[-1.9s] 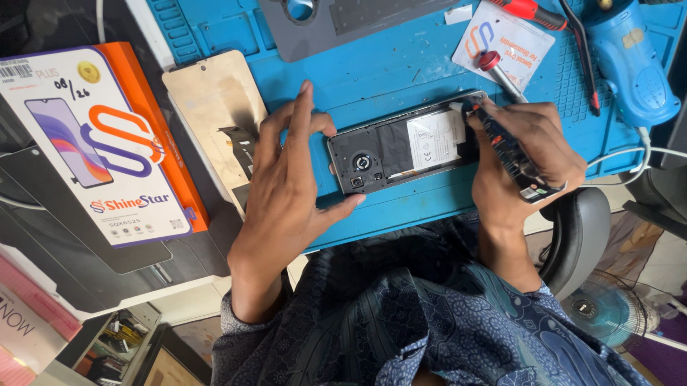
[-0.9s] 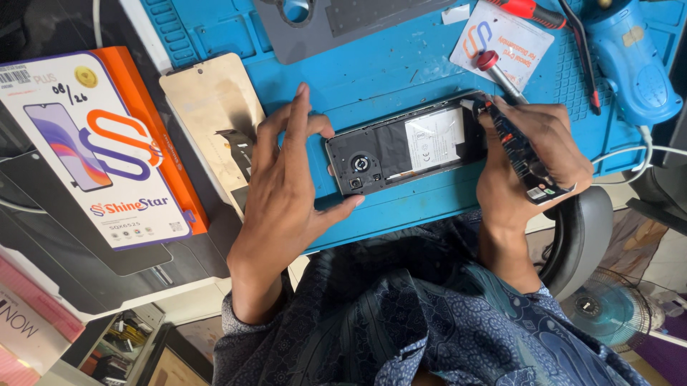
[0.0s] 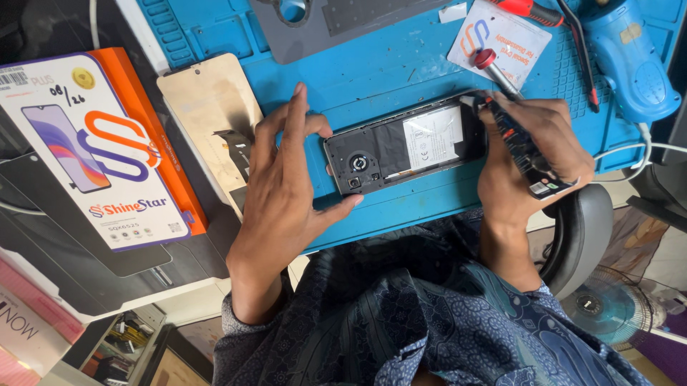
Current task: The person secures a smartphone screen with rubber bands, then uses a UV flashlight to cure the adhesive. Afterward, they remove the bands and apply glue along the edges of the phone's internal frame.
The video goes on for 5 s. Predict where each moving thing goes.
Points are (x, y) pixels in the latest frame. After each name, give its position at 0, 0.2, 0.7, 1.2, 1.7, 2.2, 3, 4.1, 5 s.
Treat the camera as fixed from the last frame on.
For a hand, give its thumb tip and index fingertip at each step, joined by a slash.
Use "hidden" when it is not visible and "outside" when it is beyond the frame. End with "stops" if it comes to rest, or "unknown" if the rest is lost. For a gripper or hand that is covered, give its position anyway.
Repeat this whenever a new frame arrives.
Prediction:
black glue tube with white nozzle: (522, 149) (535, 145) (536, 144) (540, 143) (527, 149) (542, 143) (545, 145) (580, 130) (576, 158)
left hand: (358, 201)/(295, 90) (357, 201)/(296, 88) (357, 200)/(296, 88) (357, 201)/(295, 88) (358, 201)/(296, 88) (357, 200)/(296, 89) (356, 198)/(294, 87) (353, 199)/(305, 90) (336, 147)/(325, 132)
right hand: (484, 106)/(506, 95) (488, 104)/(509, 93) (490, 102)/(512, 94) (498, 102)/(518, 92) (489, 108)/(506, 100) (497, 98)/(522, 92) (502, 101)/(524, 94) (585, 158)/(561, 112) (589, 159)/(599, 114)

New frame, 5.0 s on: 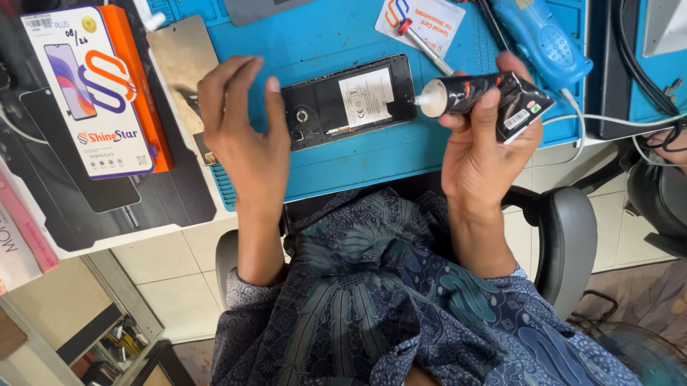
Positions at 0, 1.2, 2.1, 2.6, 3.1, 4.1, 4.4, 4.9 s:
black glue tube with white nozzle: (488, 99) (543, 69) (501, 60) (480, 71) (470, 80) (466, 81) (459, 76) (468, 85)
right hand: (494, 92)/(504, 59) (550, 68)/(560, 37) (477, 52)/(479, 47) (457, 55)/(452, 40) (445, 57)/(442, 49) (440, 52)/(435, 44) (434, 46)/(432, 36) (440, 55)/(437, 49)

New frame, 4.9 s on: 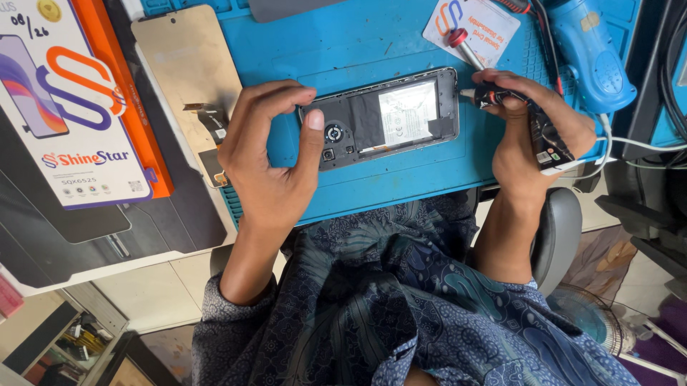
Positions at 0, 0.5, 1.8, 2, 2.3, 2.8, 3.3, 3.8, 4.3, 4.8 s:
black glue tube with white nozzle: (532, 120) (532, 124) (528, 131) (528, 132) (527, 136) (524, 145) (523, 151) (522, 157) stops
right hand: (505, 83)/(500, 75) (483, 99)/(496, 79) (485, 97)/(495, 89) (485, 96)/(496, 90) (486, 100)/(496, 96) (486, 111)/(495, 105) (489, 120)/(497, 114) (486, 124)/(495, 118) stops

